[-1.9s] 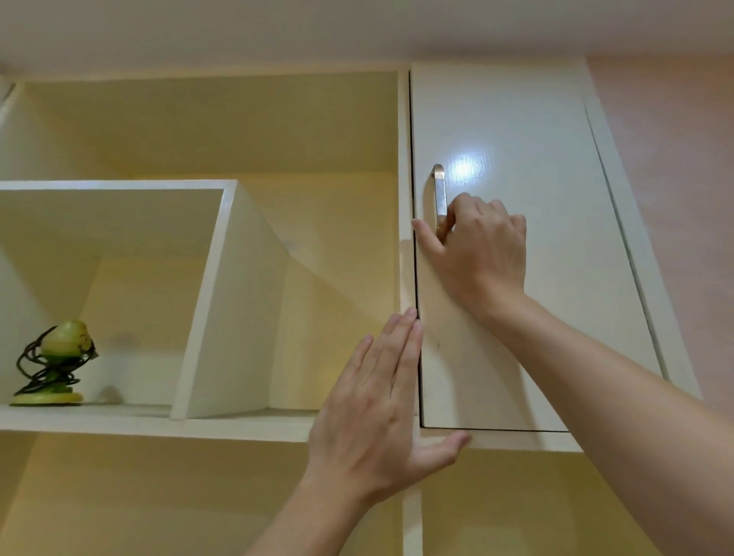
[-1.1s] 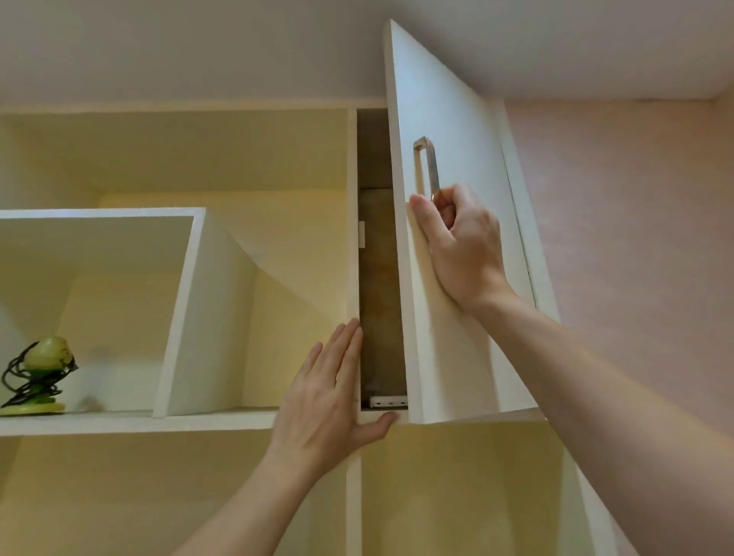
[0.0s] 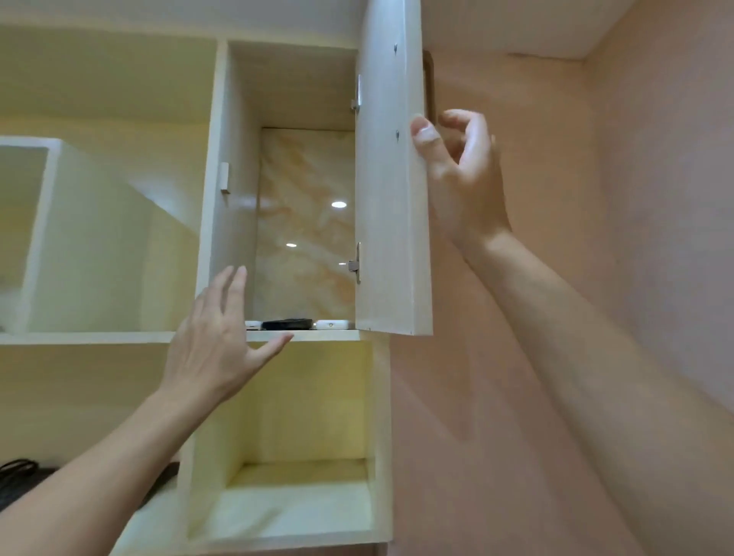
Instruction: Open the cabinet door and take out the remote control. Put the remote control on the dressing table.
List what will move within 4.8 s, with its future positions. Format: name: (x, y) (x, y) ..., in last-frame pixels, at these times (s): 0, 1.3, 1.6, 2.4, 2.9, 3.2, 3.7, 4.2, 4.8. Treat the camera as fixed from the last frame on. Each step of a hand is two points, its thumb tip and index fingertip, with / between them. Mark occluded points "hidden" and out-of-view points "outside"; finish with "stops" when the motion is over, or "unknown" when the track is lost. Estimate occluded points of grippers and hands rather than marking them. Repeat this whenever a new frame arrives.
cream cabinet door with metal handle: (390, 166) (320, 235) (320, 235) (320, 235) hidden hidden hidden hidden hidden
red and white remote control: (253, 326) (253, 326) (252, 325) (231, 391) outside outside outside outside hidden
left hand: (287, 334)/(236, 270) (212, 356)/(189, 294) (212, 355)/(188, 294) (168, 370)/(213, 382) outside outside outside outside unknown
right hand: (414, 119)/(429, 130) (204, 331)/(227, 310) (201, 337)/(233, 335) (216, 406)/(214, 401) outside outside outside outside unknown

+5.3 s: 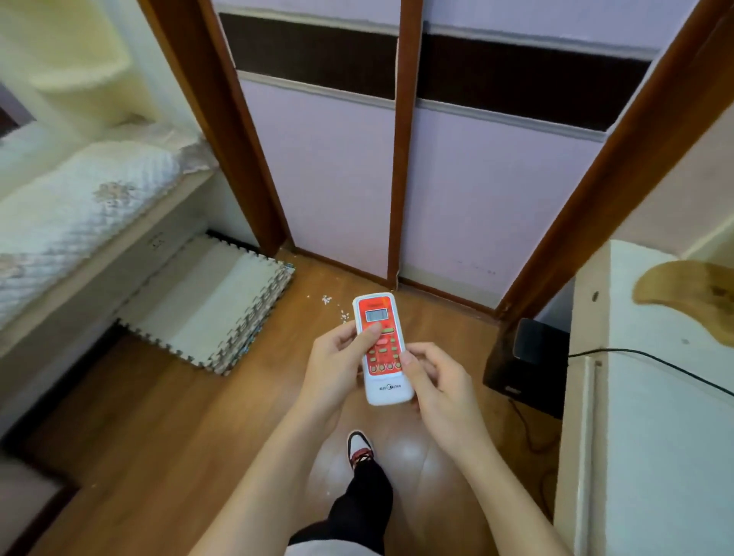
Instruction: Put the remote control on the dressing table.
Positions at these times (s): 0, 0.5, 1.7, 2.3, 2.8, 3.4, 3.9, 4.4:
red and white remote control: (383, 349) (295, 233) (229, 137) (141, 141) (109, 139) (124, 157) (129, 158) (130, 161)
left hand: (378, 328)/(387, 329) (288, 219)/(296, 221) (219, 124)/(222, 130) (130, 133)/(136, 139) (96, 130)/(101, 133) (114, 150)/(118, 158) (119, 152)/(122, 158) (116, 151)/(112, 163)
right hand: (399, 361)/(392, 356) (308, 231)/(301, 231) (240, 127)/(236, 135) (148, 129)/(145, 135) (114, 129)/(112, 134) (129, 148)/(129, 154) (133, 148)/(134, 152) (137, 143)/(144, 147)

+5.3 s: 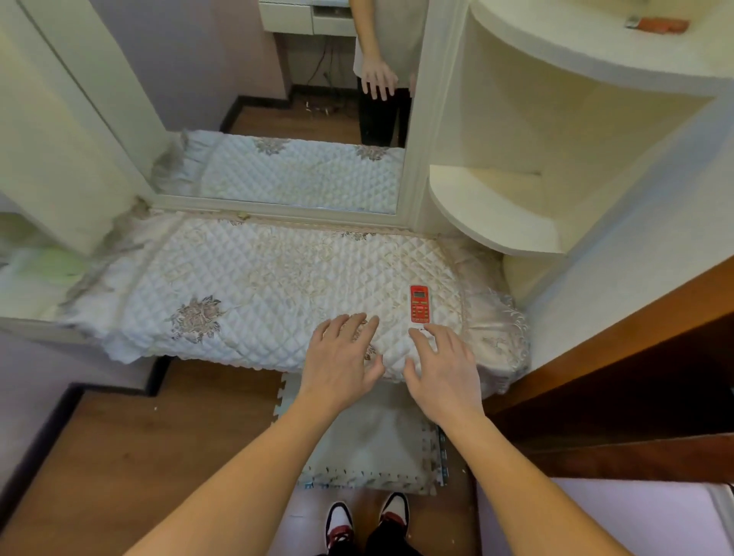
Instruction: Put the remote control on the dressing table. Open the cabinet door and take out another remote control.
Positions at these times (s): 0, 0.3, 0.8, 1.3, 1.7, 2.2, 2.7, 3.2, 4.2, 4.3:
left hand: (378, 357)/(369, 326) (293, 366)/(278, 334) (141, 523)/(100, 509) outside outside unknown
right hand: (411, 364)/(415, 338) (325, 365)/(327, 336) (195, 474)/(177, 448) outside outside unknown

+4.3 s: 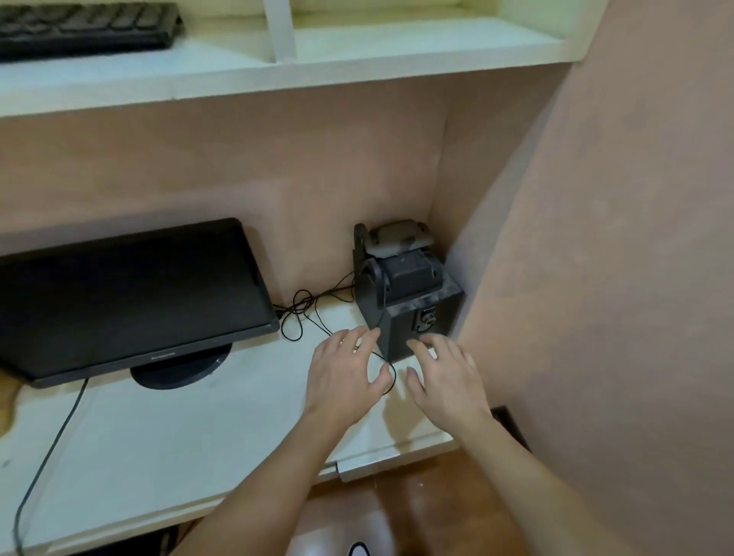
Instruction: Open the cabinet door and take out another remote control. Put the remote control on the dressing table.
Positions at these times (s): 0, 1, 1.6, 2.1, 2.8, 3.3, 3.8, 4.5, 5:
black remote control: hidden hidden hidden outside hidden hidden outside (411, 324) (351, 332)
left hand: (384, 365)/(374, 337) (527, 1)/outside unknown
right hand: (412, 373)/(415, 350) outside unknown

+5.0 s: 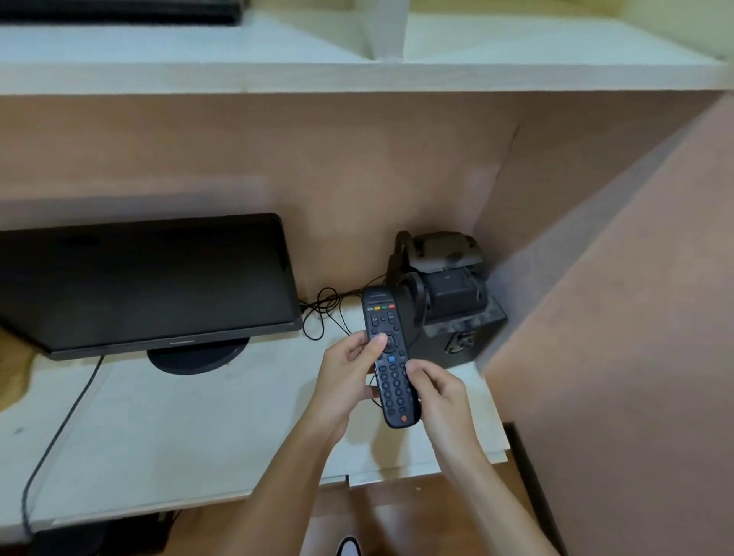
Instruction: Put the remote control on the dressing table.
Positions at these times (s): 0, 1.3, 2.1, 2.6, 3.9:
black remote control: (390, 357) outside hidden hidden hidden
left hand: (382, 338)/(393, 340) outside unknown
right hand: (410, 367)/(391, 370) outside unknown

